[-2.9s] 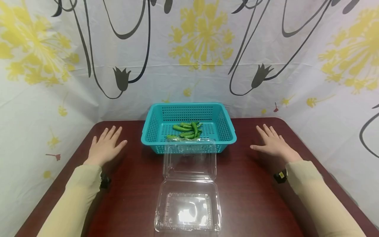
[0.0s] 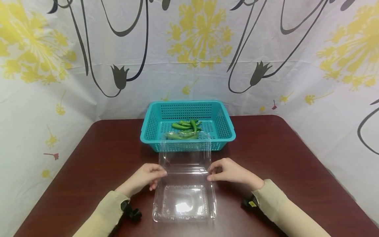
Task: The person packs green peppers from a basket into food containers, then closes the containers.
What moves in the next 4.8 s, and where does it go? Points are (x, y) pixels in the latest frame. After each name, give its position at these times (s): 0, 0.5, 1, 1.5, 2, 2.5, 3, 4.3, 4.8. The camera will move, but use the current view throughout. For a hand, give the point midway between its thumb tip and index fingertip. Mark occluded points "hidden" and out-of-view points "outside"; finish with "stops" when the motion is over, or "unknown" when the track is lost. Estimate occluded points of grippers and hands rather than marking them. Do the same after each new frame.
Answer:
clear plastic clamshell container: (185, 178) (176, 173) (170, 170) stops
left hand: (170, 177) (159, 172) (154, 170) stops
right hand: (212, 177) (205, 168) (206, 133) (204, 124) (199, 121) (193, 123) (194, 117) (195, 120) (196, 125)

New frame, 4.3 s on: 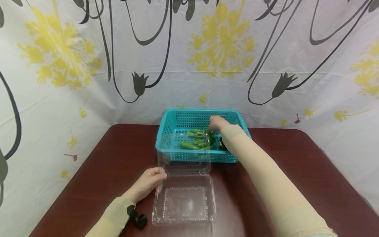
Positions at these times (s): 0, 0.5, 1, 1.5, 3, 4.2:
curved green pepper: (210, 137) (211, 138) (213, 138) (212, 131) (222, 118) (221, 129)
right hand: (211, 129) (212, 134) (213, 134) (214, 131) (222, 117) (220, 128)

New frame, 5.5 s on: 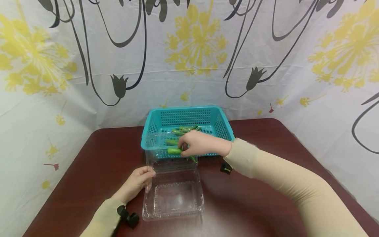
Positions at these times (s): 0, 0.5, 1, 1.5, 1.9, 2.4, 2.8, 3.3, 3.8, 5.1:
curved green pepper: (183, 153) (180, 165) (180, 172) (179, 179) (178, 183) (178, 186) stops
right hand: (183, 153) (180, 166) (184, 175) (183, 181) (183, 183) (182, 185) (179, 186) (178, 184) (178, 182) (195, 117)

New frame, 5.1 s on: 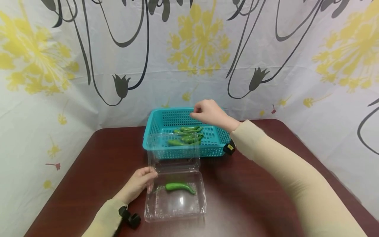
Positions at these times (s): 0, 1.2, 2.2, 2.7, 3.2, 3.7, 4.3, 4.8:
right hand: (198, 118) (191, 124) (188, 128) (187, 129) (190, 131) (191, 133) (194, 131) (194, 131)

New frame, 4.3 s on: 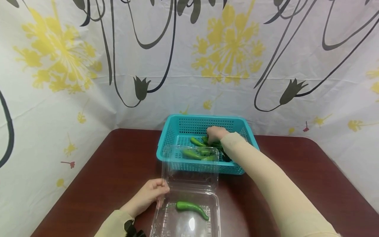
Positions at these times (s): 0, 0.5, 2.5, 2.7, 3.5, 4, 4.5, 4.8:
pair of green peppers: (212, 142) (212, 142) (221, 133) (222, 134) (230, 139) (234, 143) (242, 148) (243, 149)
right hand: (213, 141) (213, 141) (223, 132) (221, 132) (228, 137) (234, 141) (241, 146) (242, 147)

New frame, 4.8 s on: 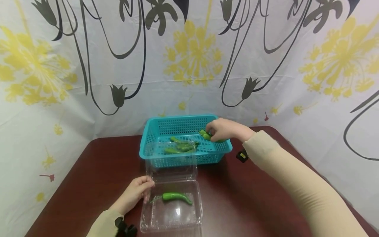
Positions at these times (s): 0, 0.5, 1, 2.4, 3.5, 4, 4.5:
pair of green peppers: (211, 137) (205, 141) (191, 148) (168, 188) (170, 200) (171, 202) (171, 203)
right hand: (212, 137) (205, 141) (193, 149) (172, 191) (176, 201) stops

